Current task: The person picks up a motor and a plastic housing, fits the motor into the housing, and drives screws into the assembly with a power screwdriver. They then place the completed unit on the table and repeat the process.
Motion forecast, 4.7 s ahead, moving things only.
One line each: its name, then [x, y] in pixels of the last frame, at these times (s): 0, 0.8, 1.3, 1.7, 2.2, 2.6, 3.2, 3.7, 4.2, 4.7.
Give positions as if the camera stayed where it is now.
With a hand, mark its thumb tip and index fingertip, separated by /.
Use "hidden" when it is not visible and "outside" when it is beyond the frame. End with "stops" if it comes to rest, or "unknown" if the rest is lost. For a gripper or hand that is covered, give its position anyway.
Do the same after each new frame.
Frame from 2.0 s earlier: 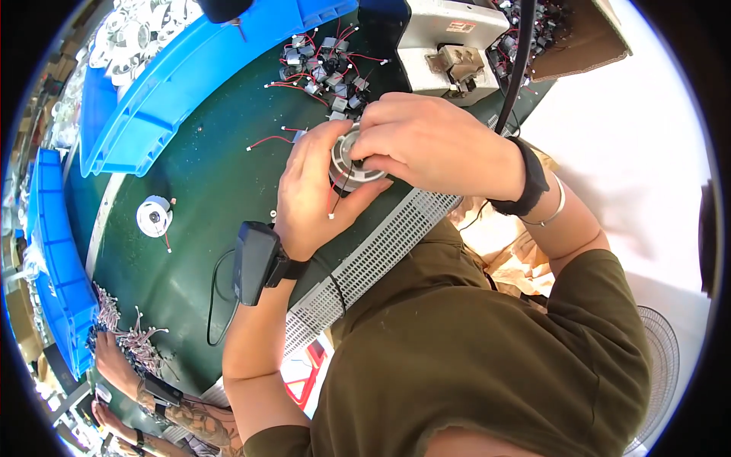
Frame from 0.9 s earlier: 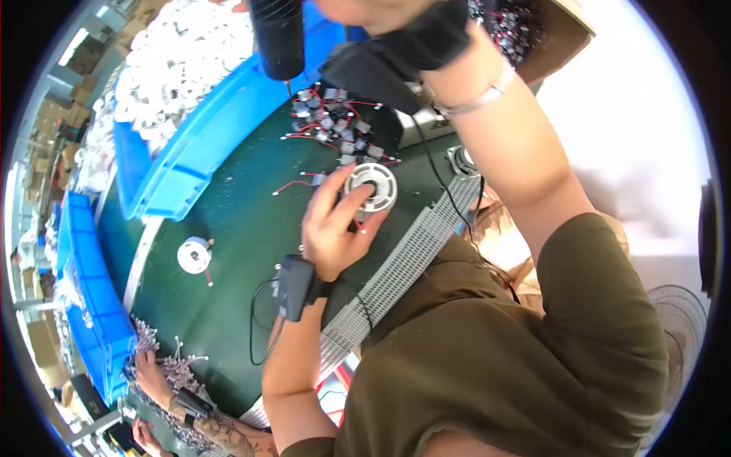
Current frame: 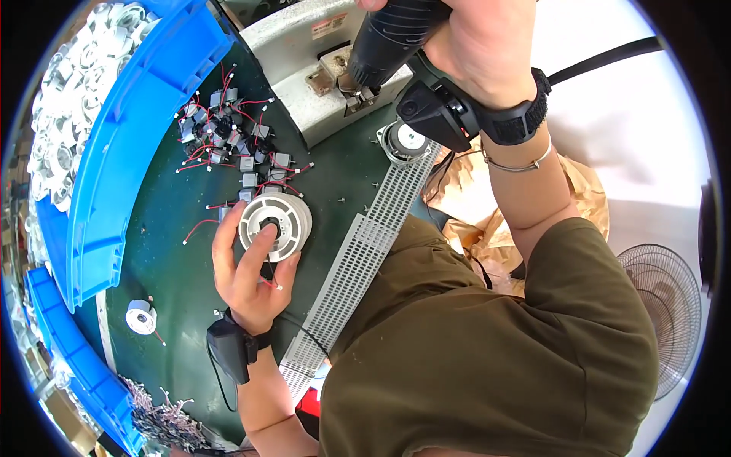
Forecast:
black power screwdriver: [397, 32] [313, 103] [314, 114] [325, 120] [253, 72] [230, 69] [113, 70] stops
round white plastic housing: [272, 227] [279, 213] [283, 211] [287, 212] [123, 299] [145, 336] stops
small motor with red wire: [271, 227] [276, 214] [279, 214] [282, 213] [185, 295] [143, 339] stops
small motor with red wire: hidden hidden hidden hidden hidden hidden hidden [296, 186] [300, 155] [286, 148]
left hand: [287, 248]/[270, 225] [302, 236]/[279, 219] [306, 234]/[280, 218] [308, 238]/[281, 219] [138, 291]/[122, 290] [217, 220]/[208, 211] [101, 256]/[105, 246] [75, 149]/[69, 154] [74, 143]/[65, 147] unknown
right hand: outside [204, 115]/[177, 56] [182, 136]/[161, 99] [171, 154]/[154, 129] unknown

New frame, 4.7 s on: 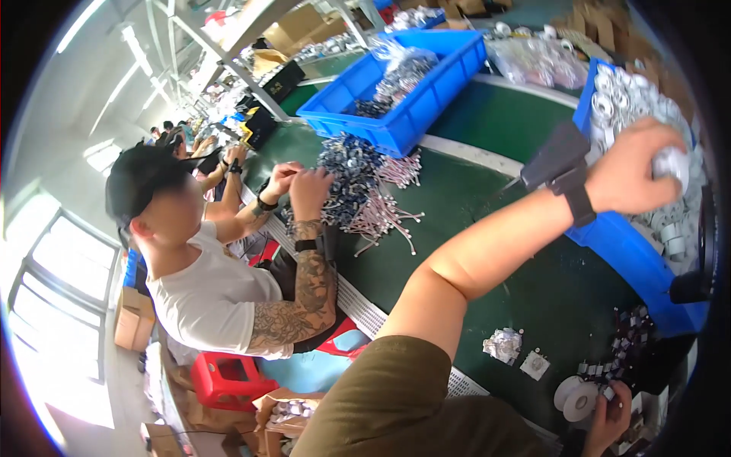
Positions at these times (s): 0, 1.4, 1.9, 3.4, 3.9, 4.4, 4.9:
black power screwdriver: [689, 287] [689, 287] [689, 287] hidden hidden hidden [627, 409]
round white plastic housing: [672, 169] [575, 369] [568, 378] [556, 360] [545, 353] [548, 357] [564, 378]
small motor with red wire: [608, 392] [623, 412] [594, 403] [577, 388] [574, 386] [574, 386] [581, 394]
left hand: [673, 192]/[677, 156] [571, 401]/[598, 381] [562, 407]/[603, 384] [560, 396]/[579, 394] [557, 390]/[576, 390] [557, 394]/[578, 390] [562, 403]/[579, 398]
right hand: [603, 399]/[614, 384] [613, 414]/[628, 404] [587, 414]/[603, 398] unknown

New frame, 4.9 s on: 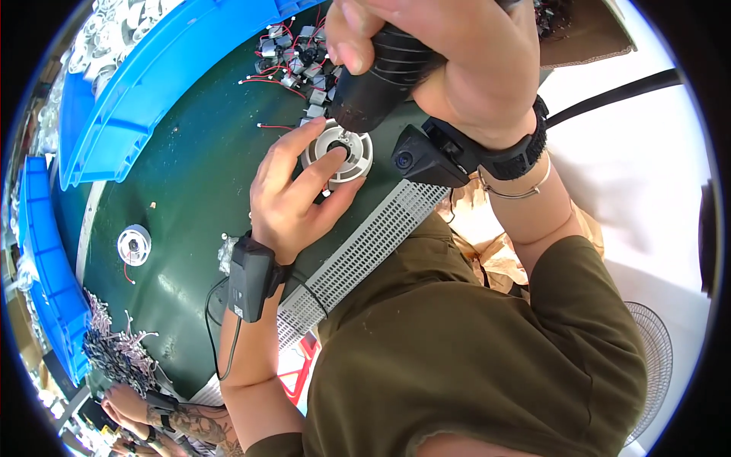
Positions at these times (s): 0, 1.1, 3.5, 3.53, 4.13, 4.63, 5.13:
black power screwdriver: [394, 63] [419, 12] outside stops
round white plastic housing: [339, 152] [341, 151] [125, 218] stops
round white plastic housing: hidden hidden hidden hidden [339, 105] [351, 137] [339, 152]
small motor with red wire: [338, 150] [343, 149] hidden hidden [125, 219] stops
small motor with red wire: hidden hidden [379, 57] [383, 54] [370, 34] [389, 74] [347, 139]
left hand: [348, 178]/[339, 156] [351, 179]/[337, 153] [161, 7]/[151, 2] outside [349, 127]/[326, 100] [370, 166]/[331, 122] [351, 177]/[329, 117]
right hand: outside [292, 59]/outside [387, 74]/[370, 51] [396, 69]/[379, 46] [385, 40]/[370, 19] [403, 89]/[390, 60] [366, 148]/[345, 122]

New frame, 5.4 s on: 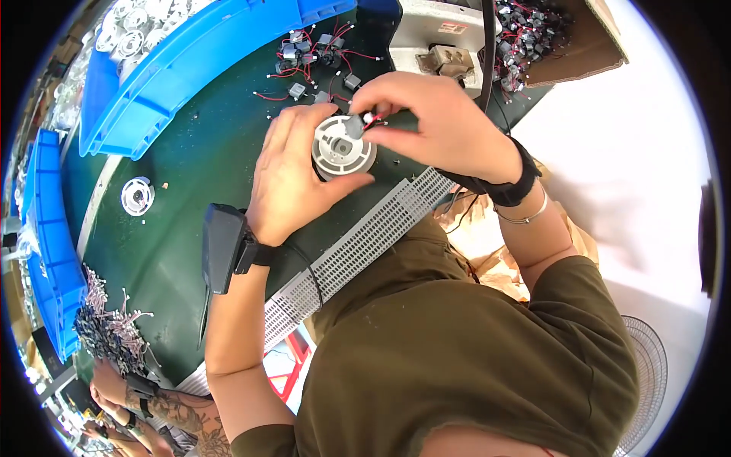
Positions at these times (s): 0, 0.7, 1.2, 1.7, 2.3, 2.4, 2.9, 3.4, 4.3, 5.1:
black power screwdriver: outside outside outside [505, 56] [480, 59] [503, 71] [440, 65] [443, 74] [476, 20] outside
round white plastic housing: [343, 145] [344, 143] [351, 143] [335, 151] [334, 152] [340, 151] [348, 145] [349, 145] [239, 137] [144, 182]
small motor with red wire: [356, 126] [344, 143] [350, 141] [335, 149] [334, 150] [340, 149] [348, 142] [349, 143] [237, 140] [142, 182]
left hand: [352, 172]/[333, 107] [365, 174]/[322, 126] [354, 171]/[351, 140] [335, 180]/[340, 147] [335, 179]/[337, 149] [338, 177]/[340, 146] [352, 172]/[347, 144] [353, 171]/[349, 145] [258, 155]/[231, 135] [279, 102]/[262, 79]
right hand: [371, 138]/[360, 110] [354, 146]/[352, 123] unknown

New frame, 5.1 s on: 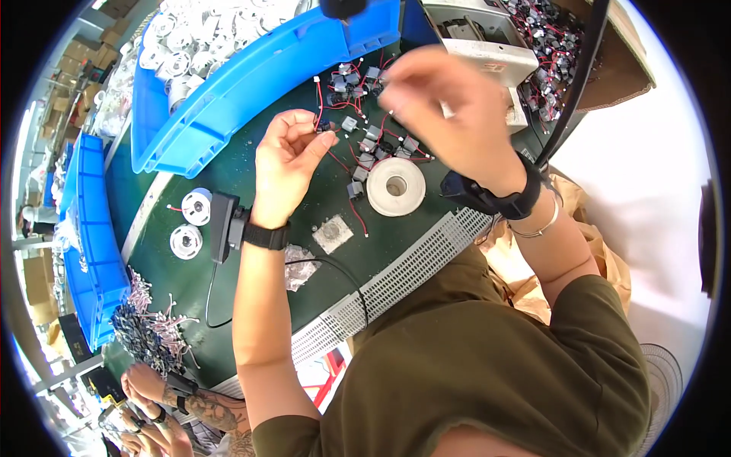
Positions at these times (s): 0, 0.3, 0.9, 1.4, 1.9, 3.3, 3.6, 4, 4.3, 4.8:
black power screwdriver: [343, 7] [343, 7] [343, 7] [343, 7] [343, 7] [469, 51] [528, 84] [518, 88] [534, 104] [462, 112]
round white plastic housing: hidden hidden hidden [362, 176] [402, 192] [398, 185] [383, 188] [378, 191] [384, 190] [395, 185]
small motor with red wire: [324, 128] [355, 153] [381, 129] [432, 122] [412, 165] [397, 183] [382, 187] [377, 189] [382, 188] [395, 183]
left hand: [331, 138]/[313, 115] [352, 180]/[329, 111] [214, 89]/[207, 80] [369, 204]/[345, 146] [413, 217]/[396, 153] [392, 207]/[394, 186] [381, 212]/[389, 189] [377, 214]/[386, 190] [381, 214]/[387, 187] [394, 207]/[395, 184]
right hand: [390, 104]/[391, 70] [366, 164]/[346, 134] [397, 155]/[386, 122] [432, 139]/[426, 104] [423, 177]/[408, 151] unknown

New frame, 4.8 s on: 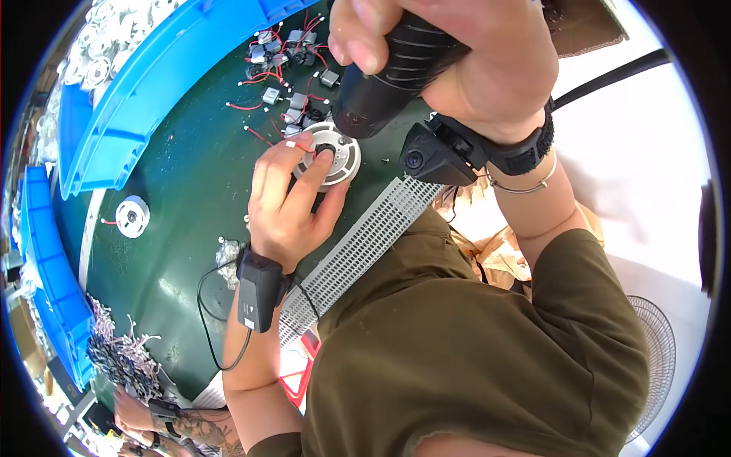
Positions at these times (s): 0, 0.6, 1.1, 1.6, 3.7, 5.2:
black power screwdriver: [402, 63] [422, 70] [424, 78] [466, 19] outside outside
round white plastic housing: [327, 154] [328, 153] [334, 151] [332, 151] [146, 199] [146, 199]
round white plastic housing: hidden hidden hidden hidden [82, 67] [335, 151]
small motor with red wire: [326, 152] [327, 152] [333, 150] [331, 150] [146, 199] [146, 199]
small motor with red wire: hidden hidden hidden hidden [327, 91] [334, 152]
left hand: [332, 179]/[327, 153] [336, 180]/[330, 154] [344, 176]/[335, 151] [346, 176]/[333, 152] [90, 74]/[79, 58] [339, 180]/[332, 153]
right hand: outside [331, 7]/outside [299, 30]/outside [293, 101]/[257, 16] [334, 117]/[318, 77] unknown

